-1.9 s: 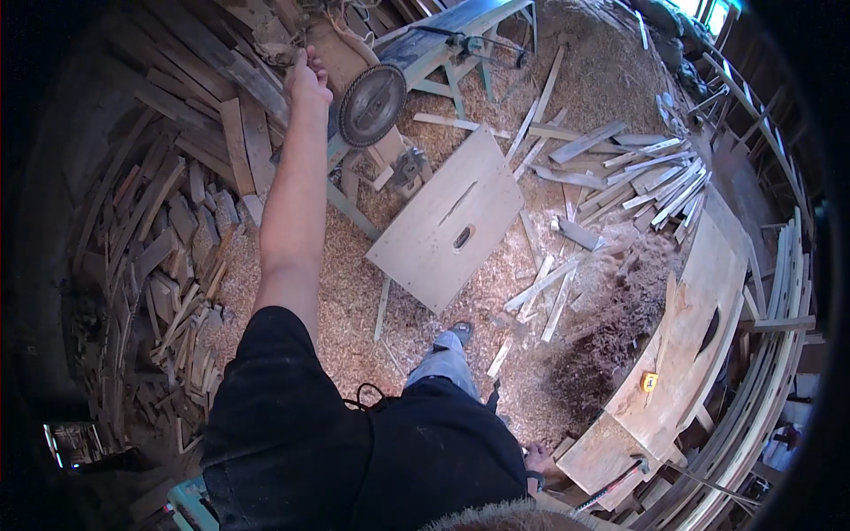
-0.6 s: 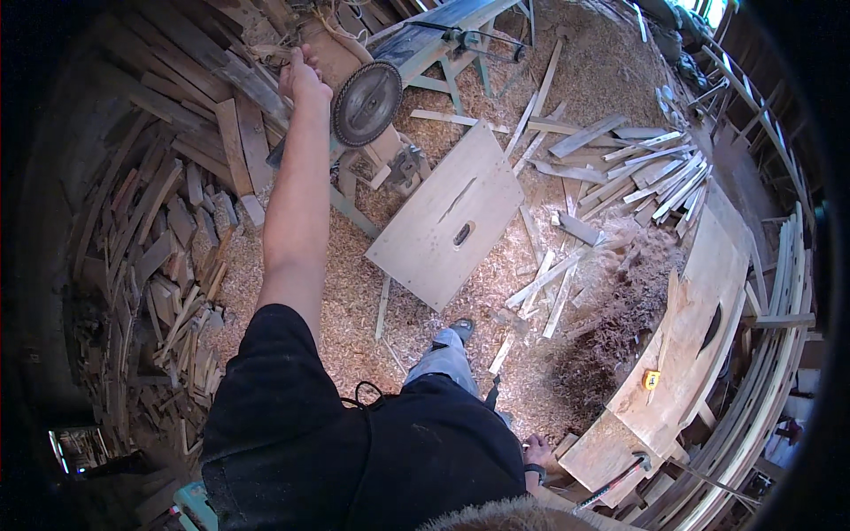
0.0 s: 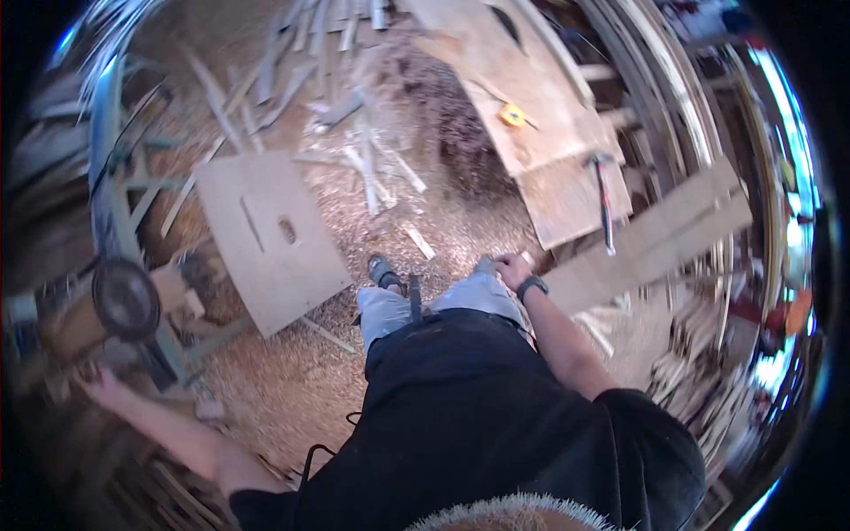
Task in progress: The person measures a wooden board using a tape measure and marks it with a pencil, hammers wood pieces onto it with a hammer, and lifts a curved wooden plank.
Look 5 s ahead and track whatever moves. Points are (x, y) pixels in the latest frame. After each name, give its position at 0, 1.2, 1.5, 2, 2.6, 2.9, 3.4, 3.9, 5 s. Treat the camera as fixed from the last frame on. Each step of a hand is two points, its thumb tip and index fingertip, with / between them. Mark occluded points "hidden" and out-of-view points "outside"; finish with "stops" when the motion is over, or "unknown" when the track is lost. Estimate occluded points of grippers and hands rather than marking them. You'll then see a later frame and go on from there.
red-handled claw hammer: (604, 203) (599, 203) (596, 213) (603, 256) (596, 243) (597, 249) (589, 236) (572, 234) (158, 350)
yellow tape measure: (513, 115) (513, 115) (507, 123) (506, 117) (503, 145) (483, 212) (438, 377) hidden (273, 350)
thin pencil: (530, 123) (530, 123) (530, 123) (530, 124) (524, 139) (497, 195) hidden hidden hidden
left hand: (91, 356)/(79, 353) (497, 139)/(483, 119) (500, 131)/(494, 105) (501, 122)/(494, 98) (500, 145)/(494, 137) (477, 206)/(471, 204) (426, 349)/(431, 353) (406, 385)/(410, 386) (268, 352)/(268, 337)
right hand: (498, 261)/(498, 259) (592, 240)/(596, 238) (578, 257)/(582, 257) (577, 291)/(578, 295) (581, 282)/(583, 283) (583, 281)/(588, 280) (589, 268)/(597, 268) (578, 265)/(584, 257) (186, 347)/(178, 337)

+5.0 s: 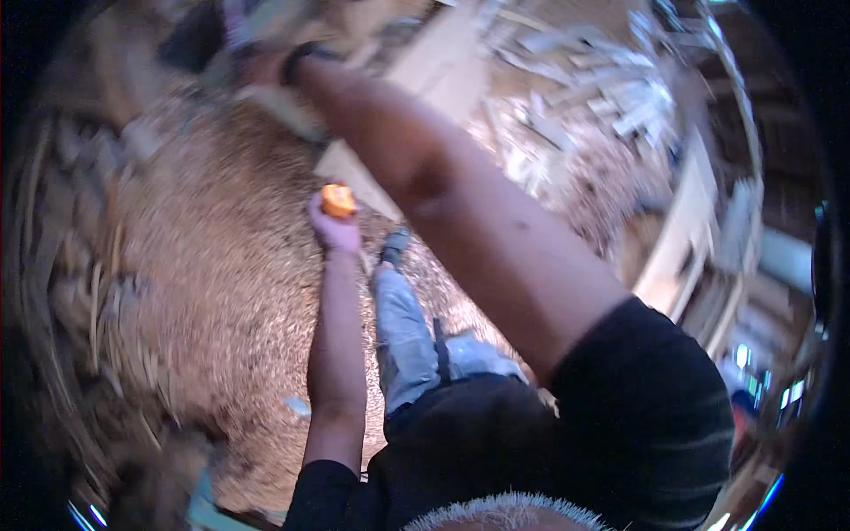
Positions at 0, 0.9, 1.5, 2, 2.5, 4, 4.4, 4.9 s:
long cracked wooden plank: (580, 440) (580, 440) (580, 440) (580, 440) (570, 433) (568, 471) (584, 464) (570, 475)
left hand: (315, 189)/(333, 178) (539, 382)/(546, 370) (572, 408)/(571, 404) (583, 423)/(583, 409) (608, 417)/(599, 405) (599, 426)/(581, 424) (597, 425)/(579, 416) (590, 479)/(590, 471)
right hand: (251, 64)/(259, 46) (502, 439)/(496, 438) (501, 458)/(501, 451) (517, 446)/(507, 453) (526, 425)/(514, 430) (518, 476)/(505, 483) (515, 484)/(504, 485) (521, 478)/(512, 464)

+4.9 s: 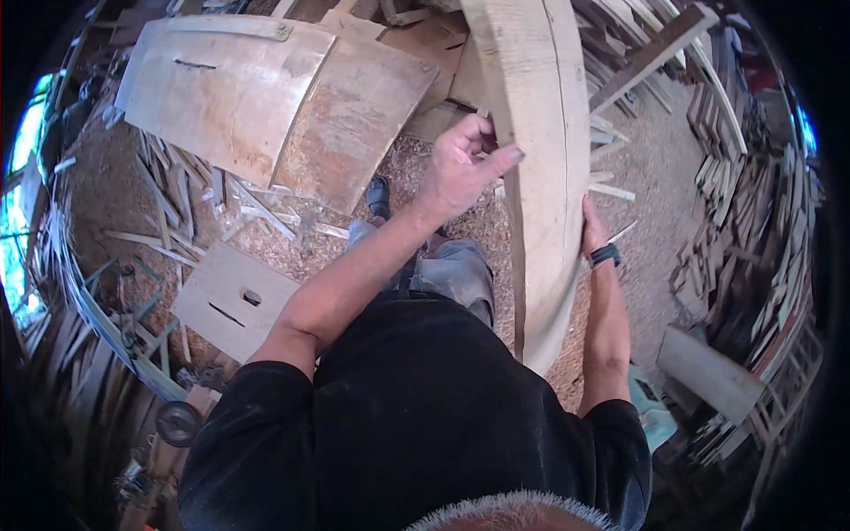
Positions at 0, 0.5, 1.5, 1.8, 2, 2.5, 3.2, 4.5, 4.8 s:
long cracked wooden plank: (545, 153) (494, 86) (390, 156) (385, 156) (391, 153) (413, 163) (433, 161) (438, 147) (411, 147)
left hand: (519, 148)/(509, 133) (492, 194)/(488, 172) (415, 217)/(437, 215) (436, 218)/(454, 217) (428, 213)/(448, 212) (412, 209)/(438, 202) (421, 201)/(435, 197) unknown
right hand: (588, 192)/(571, 190) (603, 209)/(592, 207) (506, 144)/(520, 160) (482, 133)/(501, 149) (477, 126)/(499, 142) (606, 195)/(610, 191) (641, 268)/(635, 271) (639, 251)/(630, 255) (632, 249)/(627, 254)

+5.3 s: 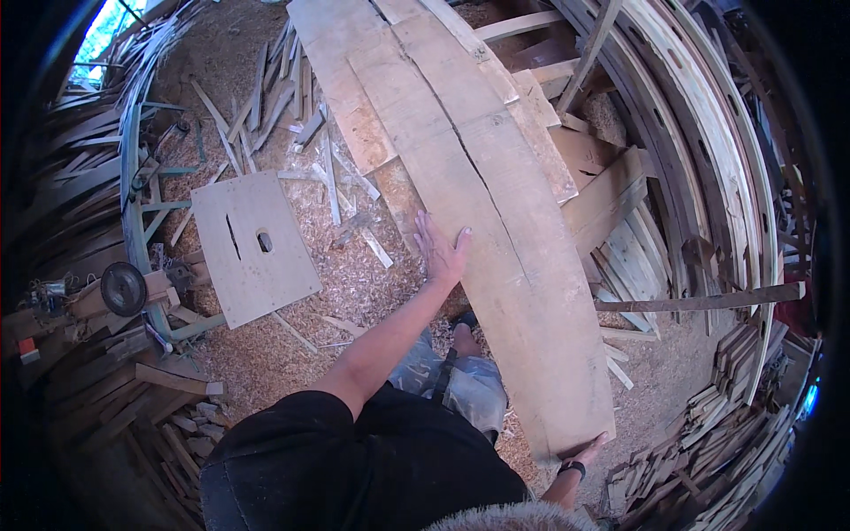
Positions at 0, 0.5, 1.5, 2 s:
long cracked wooden plank: (509, 236) (511, 234) (504, 226) (499, 218)

